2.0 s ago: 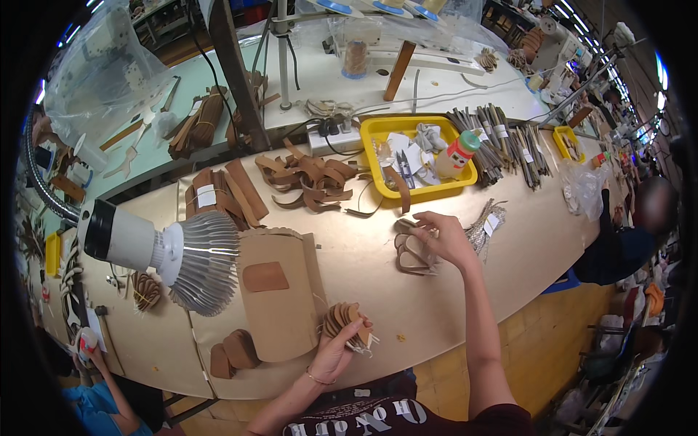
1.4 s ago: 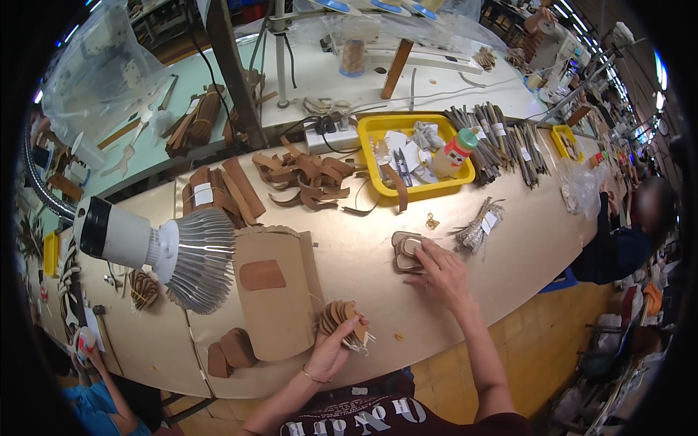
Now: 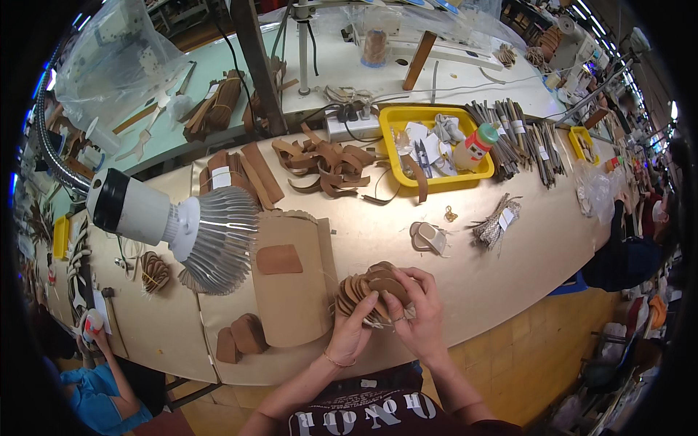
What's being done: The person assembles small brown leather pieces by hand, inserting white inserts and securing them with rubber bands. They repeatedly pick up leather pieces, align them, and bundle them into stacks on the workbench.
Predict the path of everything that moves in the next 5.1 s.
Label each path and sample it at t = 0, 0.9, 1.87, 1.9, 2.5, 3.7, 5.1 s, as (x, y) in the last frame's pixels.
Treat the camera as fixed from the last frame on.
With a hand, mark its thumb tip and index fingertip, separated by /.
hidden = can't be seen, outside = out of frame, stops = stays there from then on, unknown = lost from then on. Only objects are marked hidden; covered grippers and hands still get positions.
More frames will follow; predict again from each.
stack of brown leather tabs with white inserts: (365, 294) (359, 303) (364, 303) (362, 302) (376, 304) (389, 291) (384, 225)
white rounded insert: hidden hidden (403, 303) (403, 303) (402, 300) (421, 286) (454, 281)
narrow tan tab with white end: hidden hidden hidden hidden hidden (415, 296) (453, 278)
left hand: (371, 295)/(369, 275) (374, 317)/(369, 282) (353, 311)/(368, 286) (351, 311)/(368, 286) (377, 313)/(382, 287) (402, 297)/(389, 272) (395, 242)/(372, 208)
right hand: (387, 296)/(396, 270) (389, 307)/(401, 280) (409, 296)/(408, 285) (408, 297)/(408, 285) (406, 294)/(407, 281) (427, 270)/(419, 268) (462, 267)/(452, 265)

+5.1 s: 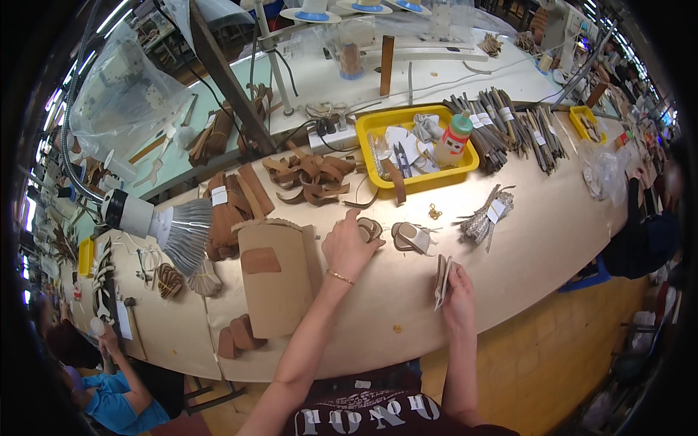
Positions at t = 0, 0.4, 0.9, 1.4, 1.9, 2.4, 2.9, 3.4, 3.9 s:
stack of brown leather tabs with white inserts: (368, 229) (368, 232) (355, 243) stops
white rounded insert: (446, 280) (448, 280) (423, 284) (374, 304) (366, 305) (339, 308) (346, 301) (343, 303) (324, 252)
narrow tan tab with white end: (440, 277) (414, 274) stops
rounded brown leather piece: (260, 259) (260, 259) (260, 259) (260, 259) (260, 259) (260, 259) (260, 262) (255, 300) (257, 312)
left hand: (381, 244)/(357, 213) (384, 246)/(353, 203) (387, 352)/(389, 338) (369, 364)/(369, 359) (223, 311)/(220, 298) (243, 260)/(242, 250) (260, 260)/(250, 257) (267, 297)/(257, 288) (264, 289)/(257, 262)
right hand: (454, 266)/(444, 264) (455, 268)/(448, 268) (429, 277)/(429, 271) (368, 302)/(370, 289) (363, 308)/(365, 285) (341, 319)/(337, 288) (347, 301)/(342, 283) (342, 301)/(335, 285) (327, 251)/(326, 241)

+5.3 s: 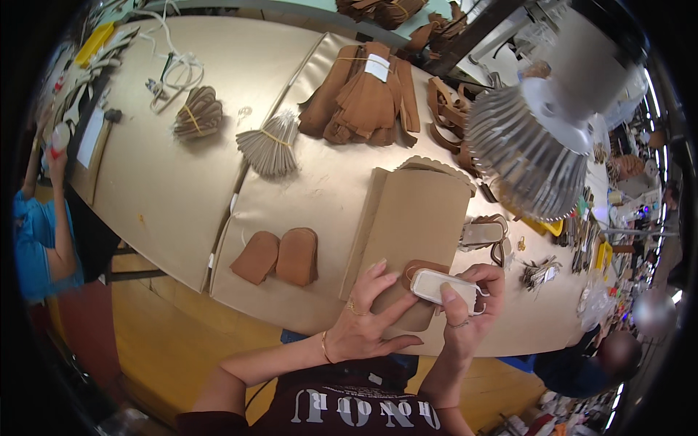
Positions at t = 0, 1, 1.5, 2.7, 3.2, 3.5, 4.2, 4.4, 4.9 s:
white rounded insert: (443, 290) (440, 283) (474, 276) (496, 278) (510, 278) (502, 294) (431, 319) (424, 308) (416, 312)
left hand: (418, 340)/(417, 293) (423, 343)/(423, 297) (422, 336)/(423, 296) (393, 298)/(382, 247) (237, 240)/(250, 223) (268, 251)/(278, 237) (238, 247)/(234, 235) (237, 246)/(235, 240) (235, 264)/(232, 261)
right hand: (447, 290)/(470, 277) (443, 282)/(462, 285) (479, 280)/(484, 261) (485, 300)/(506, 278) (506, 295)/(514, 272) (506, 304)/(507, 285) (439, 322)/(439, 304) (427, 325)/(434, 299) (410, 331)/(427, 295)

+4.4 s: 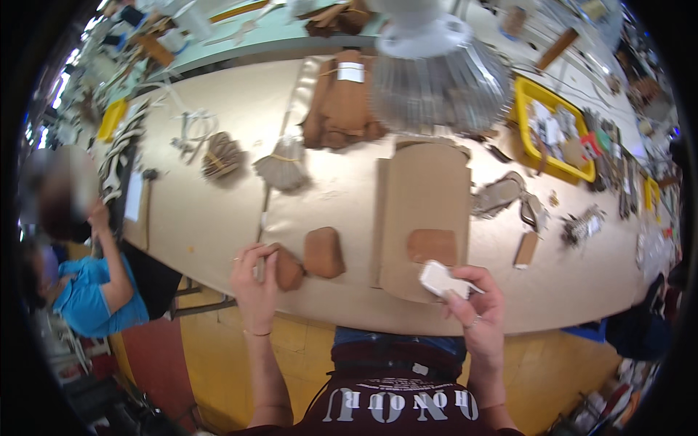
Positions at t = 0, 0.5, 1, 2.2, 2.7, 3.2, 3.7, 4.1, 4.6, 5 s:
white rounded insert: (444, 281) (437, 286) (436, 288) (488, 253) (468, 234) (512, 241) (504, 241) (503, 244) (499, 246) (493, 251)
rounded brown leather piece: (284, 266) (275, 264) (268, 276) (438, 203) (433, 200) (315, 246) (284, 268) (287, 266) (291, 276) hidden
left hand: (271, 255)/(269, 250) (272, 271)/(268, 268) (248, 278)/(246, 277) (418, 198)/(413, 184) (417, 193)/(408, 180) (304, 232)/(299, 206) (281, 258)/(284, 233) (282, 253)/(284, 227) (303, 246)/(308, 223) (316, 243)/(318, 229)
right hand: (450, 298)/(454, 271) (432, 307)/(446, 267) (432, 309)/(442, 272) (489, 286)/(503, 250) (478, 256)/(488, 228) (518, 254)/(528, 229) (514, 254)/(522, 228) (513, 255)/(521, 230) (511, 256)/(518, 232) (506, 259)/(512, 237)

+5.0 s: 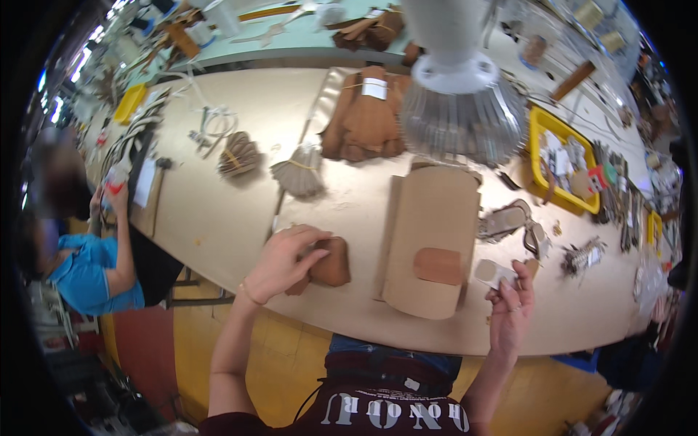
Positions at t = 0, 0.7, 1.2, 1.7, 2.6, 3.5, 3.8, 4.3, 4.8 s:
white rounded insert: (494, 275) (493, 275) (495, 274) (469, 280) (494, 257) (488, 252) (485, 253) (504, 239) (523, 249)
rounded brown leather piece: (438, 266) (438, 266) (438, 266) (438, 266) (438, 266) (438, 266) (438, 266) (452, 275) (414, 333)
rounded brown leather piece: (332, 261) (332, 261) (330, 260) (320, 260) (439, 228) (448, 228) (450, 231) stops
left hand: (325, 251)/(328, 238) (323, 251)/(327, 236) (323, 252)/(323, 244) (310, 273)/(310, 267) (421, 217)/(415, 203) (431, 226)/(426, 204) (430, 234)/(426, 219) (443, 283)/(438, 269) (387, 335)/(389, 323)
right hand: (506, 283)/(514, 262) (506, 283)/(513, 263) (504, 282)/(514, 259) (480, 283)/(490, 248) (504, 268)/(516, 249) (499, 267)/(514, 243) (502, 256)/(505, 237) (524, 244)/(518, 230) (538, 256)/(537, 242)

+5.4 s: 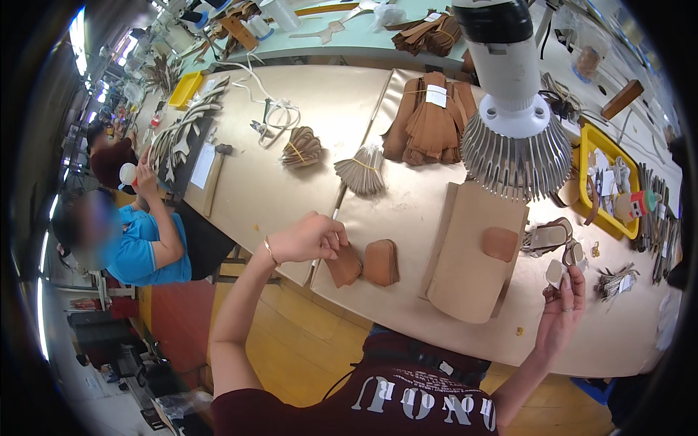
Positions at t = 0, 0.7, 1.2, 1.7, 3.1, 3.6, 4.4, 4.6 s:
white rounded insert: (556, 275) (543, 266) (516, 263) (496, 283) stops
rounded brown leather piece: (499, 243) (499, 243) (494, 256) (480, 272) stops
left hand: (336, 257)/(341, 245) (457, 267)/(462, 239) (479, 262)/(467, 257) (463, 274)/(456, 270) (468, 286)/(468, 275) (465, 285)/(465, 274) (462, 285)/(462, 271) (461, 288)/(468, 269)
right hand: (567, 284)/(571, 267) (552, 269)/(563, 250) (526, 262)/(537, 243) (505, 283)/(519, 275) (499, 280)/(521, 286) (500, 280)/(522, 287) (498, 281)/(519, 289) (495, 281)/(516, 289)

